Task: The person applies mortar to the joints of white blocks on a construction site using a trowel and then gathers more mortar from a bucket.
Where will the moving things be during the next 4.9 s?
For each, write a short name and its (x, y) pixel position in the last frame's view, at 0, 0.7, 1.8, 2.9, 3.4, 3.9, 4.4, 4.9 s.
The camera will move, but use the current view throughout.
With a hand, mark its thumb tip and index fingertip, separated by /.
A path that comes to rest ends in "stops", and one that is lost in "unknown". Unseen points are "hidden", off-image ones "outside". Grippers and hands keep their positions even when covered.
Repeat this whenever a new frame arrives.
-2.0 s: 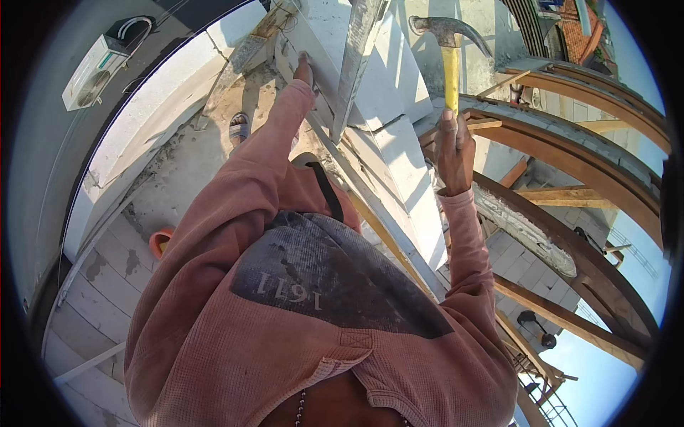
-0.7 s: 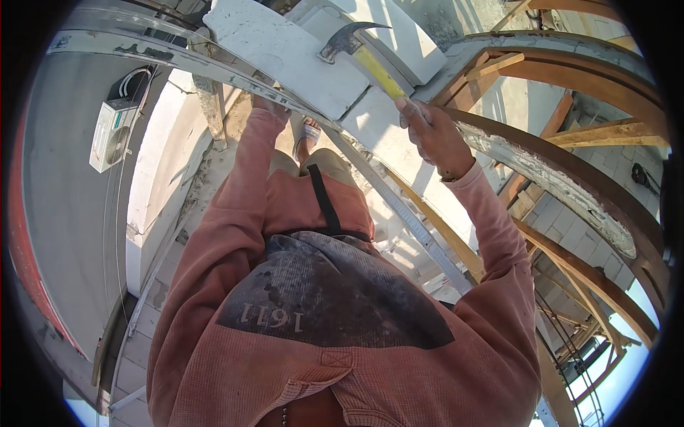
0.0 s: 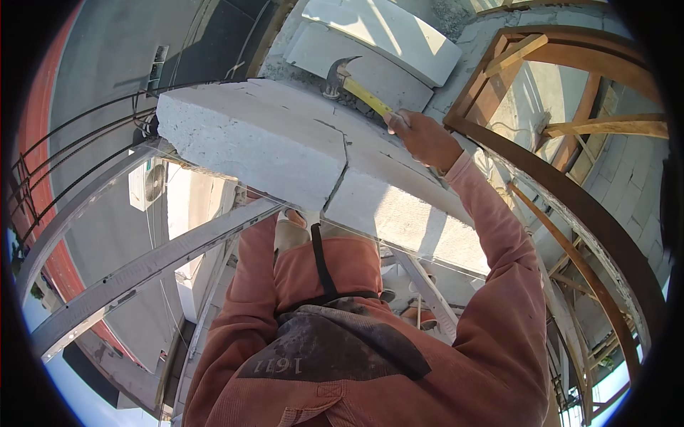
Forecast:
claw hammer with yellow handle: (366, 97) (309, 98) (272, 132) (273, 135) (302, 147) (276, 121) (320, 72) (384, 58)
left hand: (242, 165)/(264, 144) (234, 157)/(259, 133) (257, 132)/(263, 114) (252, 110)/(270, 94) (250, 110)/(266, 96) (132, 171)/(139, 160) (134, 138)/(129, 135) (129, 197)/(138, 188)
right hand: (388, 113)/(398, 130) (327, 112)/(345, 123) (302, 158)/(323, 147) (301, 171)/(333, 162) (318, 180)/(341, 170) (311, 162)/(346, 155) (353, 110)/(375, 130) (408, 99)/(416, 125)

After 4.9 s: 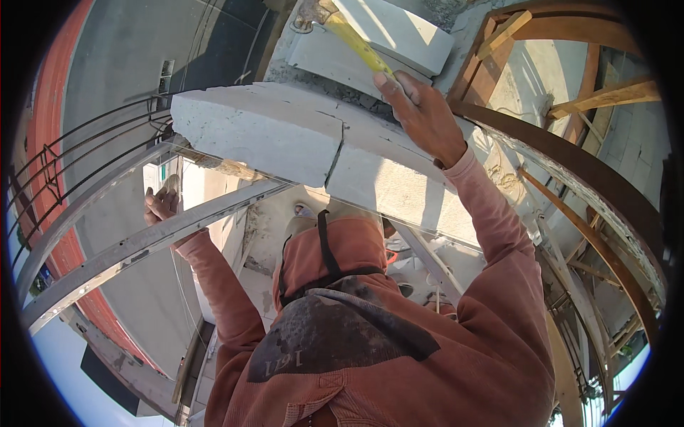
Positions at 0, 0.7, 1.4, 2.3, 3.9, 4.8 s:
claw hammer with yellow handle: (357, 45) (348, 51) hidden (342, 240) (355, 244) (355, 244)
masonry trowel with wooden handle: hidden hidden (374, 232) (374, 232) (331, 235) (297, 162)
left hand: (146, 193)/(154, 186) (263, 229)/(260, 226) (247, 209)/(247, 203) (278, 261)/(277, 246) (275, 266)/(266, 251) (267, 263)/(259, 249)
right hand: (381, 76)/(397, 101) (379, 71)/(392, 83) (386, 377)/(381, 332) (342, 249)/(344, 251) (323, 248)/(328, 243) (301, 154)/(294, 155)

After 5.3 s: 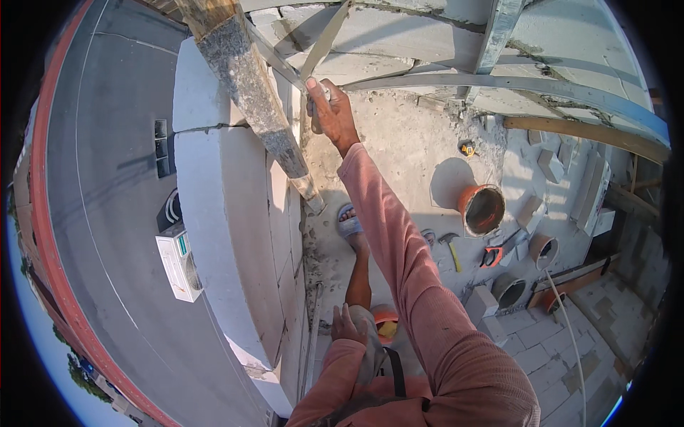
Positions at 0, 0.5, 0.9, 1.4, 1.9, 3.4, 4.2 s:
masonry trowel with wooden handle: (317, 62) (360, 61) (437, 29) (435, 29) (520, 170) hidden (520, 256)
left hand: (364, 317)/(343, 301) (366, 314)/(345, 299) (368, 312)/(347, 296) (368, 312)/(348, 296) (367, 309)/(347, 292) (384, 324)/(365, 313) (374, 309)/(352, 300)
right hand: (313, 76)/(311, 94) (366, 94)/(375, 88) (465, 68)/(474, 53) (459, 70)/(469, 59) (507, 195)/(512, 184) (474, 219)/(473, 218) (514, 266)/(503, 266)

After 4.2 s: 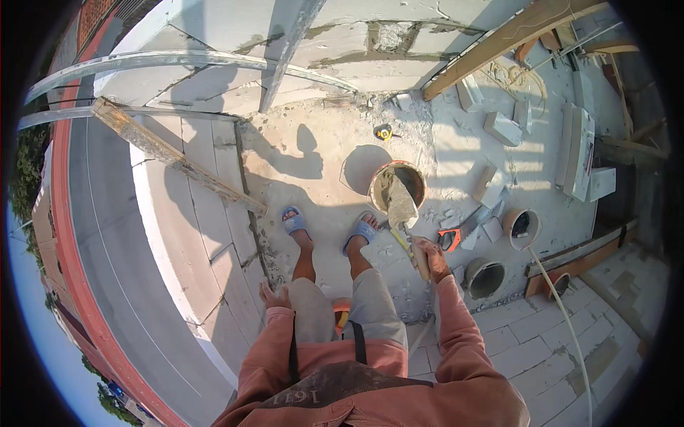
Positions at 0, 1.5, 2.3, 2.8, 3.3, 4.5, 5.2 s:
masonry trowel with wooden handle: (406, 222) outside outside outside outside outside outside
left hand: (285, 285)/(264, 275) (268, 239)/(262, 239) (316, 234)/(313, 239) (312, 229)/(314, 232) (322, 229)/(323, 232) (331, 246)/(335, 247) (307, 233)/(306, 239)
right hand: (422, 237)/(411, 239) outside outside outside unknown

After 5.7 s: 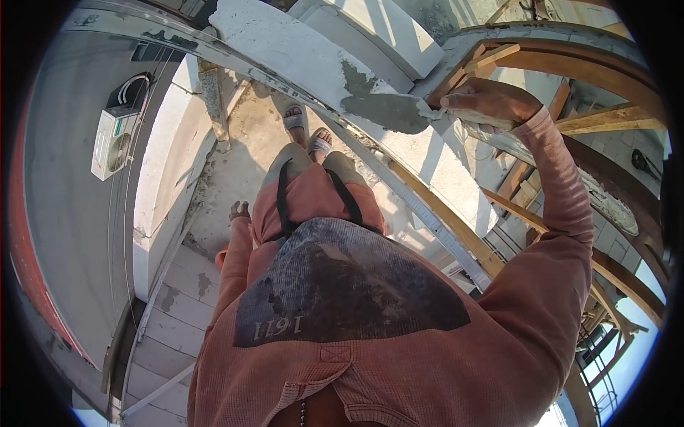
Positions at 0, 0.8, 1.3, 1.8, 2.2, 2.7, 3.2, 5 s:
masonry trowel with wooden handle: (419, 115) (420, 103) (404, 108) (417, 101) (395, 76) (304, 38) (353, 77) (444, 136)
left hand: (246, 198)/(236, 197) (216, 214)/(208, 209) (215, 221)/(209, 218) (221, 223)/(219, 216) (222, 232)/(222, 226) (226, 240)/(221, 235) (225, 237)/(219, 234) unknown
right hand: (451, 94)/(456, 105) (434, 93)/(436, 117) (418, 98)/(427, 120) (427, 90)/(447, 115) (412, 70)/(418, 93) (322, 48)/(324, 45) (373, 92)/(370, 81) (470, 172)/(442, 167)

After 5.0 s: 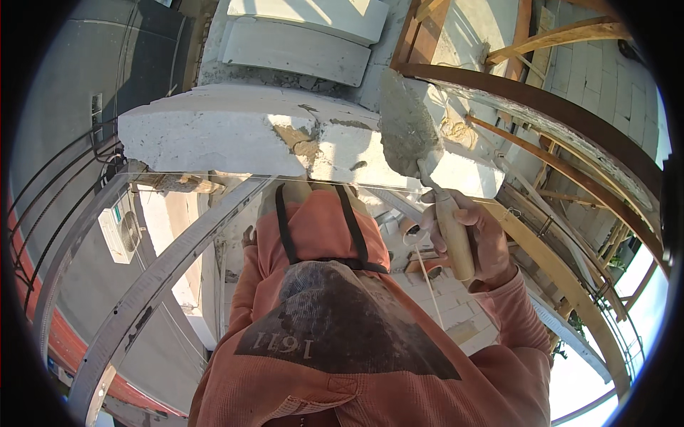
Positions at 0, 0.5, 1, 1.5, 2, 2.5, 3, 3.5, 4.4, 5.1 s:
masonry trowel with wooden handle: (420, 162) (433, 187) (401, 126) (353, 83) (378, 54) (387, 84) (366, 92) (369, 90) (361, 97) (380, 17)
right hand: (457, 204)/(427, 196) (457, 220)/(450, 226) (435, 166)/(433, 142) (410, 82)/(388, 67) (406, 84)/(406, 59) (398, 88)/(404, 82) (381, 93)/(374, 88) (385, 88)/(379, 85) (383, 104)/(379, 101) (408, 56)/(403, 36)

